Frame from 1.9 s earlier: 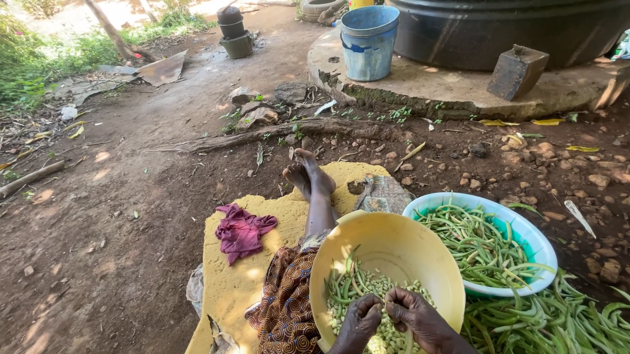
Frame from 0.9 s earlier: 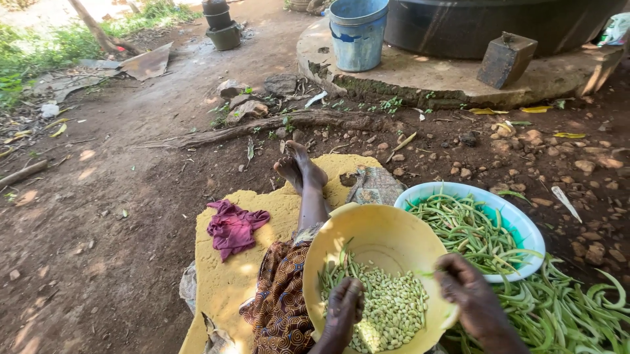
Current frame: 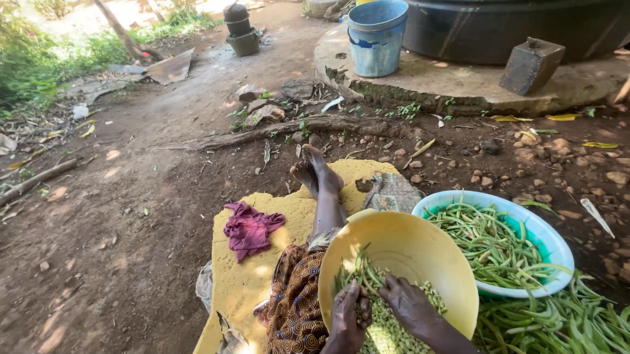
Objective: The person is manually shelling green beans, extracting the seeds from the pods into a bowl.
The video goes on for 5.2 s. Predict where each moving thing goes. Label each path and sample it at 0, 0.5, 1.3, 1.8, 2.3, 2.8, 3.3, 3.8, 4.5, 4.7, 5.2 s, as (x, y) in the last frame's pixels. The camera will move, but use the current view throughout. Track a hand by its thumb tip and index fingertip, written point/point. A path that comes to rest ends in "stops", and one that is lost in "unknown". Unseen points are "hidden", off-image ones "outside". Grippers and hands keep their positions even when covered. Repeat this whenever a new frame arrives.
green bean pod: hidden hidden (402, 280) (403, 293) (399, 290) (399, 293) (412, 295) (414, 284) (404, 288) (399, 295) (401, 293)
left hand: (357, 288)/(366, 299) (376, 291)/(381, 303) (387, 300)/(392, 305) (392, 313)/(392, 325) (386, 309)/(385, 319) (397, 307)/(395, 318) (391, 308)/(388, 315) (371, 289)/(371, 303) (382, 293)/(380, 304) (386, 295)/(384, 307) (391, 304)/(389, 307)
right hand: (381, 293)/(383, 283) (401, 295)/(406, 292) (400, 294)/(397, 289) (396, 297)/(405, 300) (396, 298)/(397, 299) (398, 298)/(396, 298) (397, 298)/(397, 300) (401, 294)/(405, 294) (397, 300)/(393, 296) (389, 308)/(390, 306) (388, 309)/(399, 312)

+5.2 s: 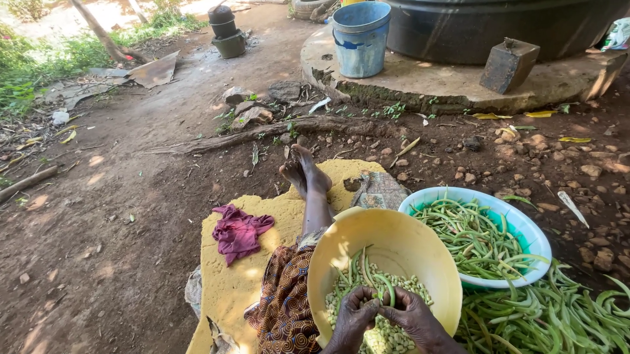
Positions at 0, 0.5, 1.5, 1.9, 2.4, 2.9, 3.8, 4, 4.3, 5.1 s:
green bean pod: (388, 289) (388, 293) (398, 292) (397, 294) (472, 266) (392, 304) (387, 305) (390, 290) (388, 292) (394, 294)
left hand: (379, 300)/(377, 303) (376, 306)/(377, 303) (387, 303)/(380, 303) (376, 312)/(379, 303) (371, 292)/(378, 305) (389, 308)/(393, 312) (382, 309)/(382, 314) (377, 305)/(378, 311) (380, 302)/(379, 310) (380, 311)/(382, 312)
right hand: (376, 305)/(387, 308) (379, 307)/(387, 310) (381, 301)/(384, 303) (382, 303)/(386, 307) (482, 257)/(466, 254) (390, 285)/(371, 292) (388, 292)/(388, 296) (384, 296)/(389, 299) (387, 297)/(382, 295) (396, 285)/(396, 294)

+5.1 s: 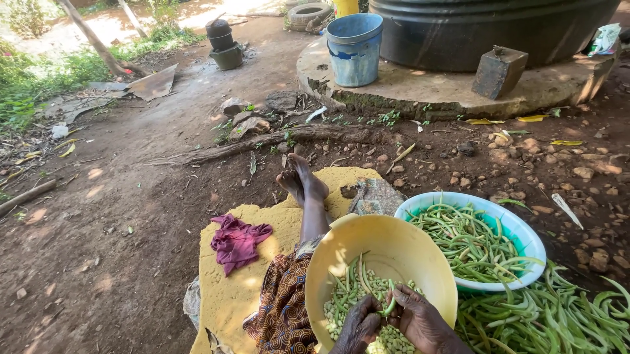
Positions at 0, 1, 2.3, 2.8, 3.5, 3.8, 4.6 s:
left hand: (377, 316)/(379, 317) (382, 315)/(383, 322) (385, 307)/(378, 316) (387, 313)/(385, 320) (381, 311)/(380, 320) (365, 298)/(368, 303) (382, 314)/(378, 324)
right hand: (393, 290)/(393, 299) (387, 299)/(392, 302) (386, 306)/(388, 296) (385, 301)/(383, 301) (383, 300)/(381, 302) (384, 302)/(384, 299) (387, 304)/(384, 303)

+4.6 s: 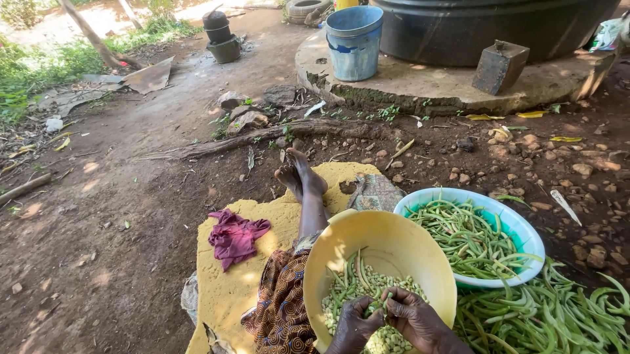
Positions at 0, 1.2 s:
left hand: (382, 309)/(378, 319) (368, 288)/(369, 292)

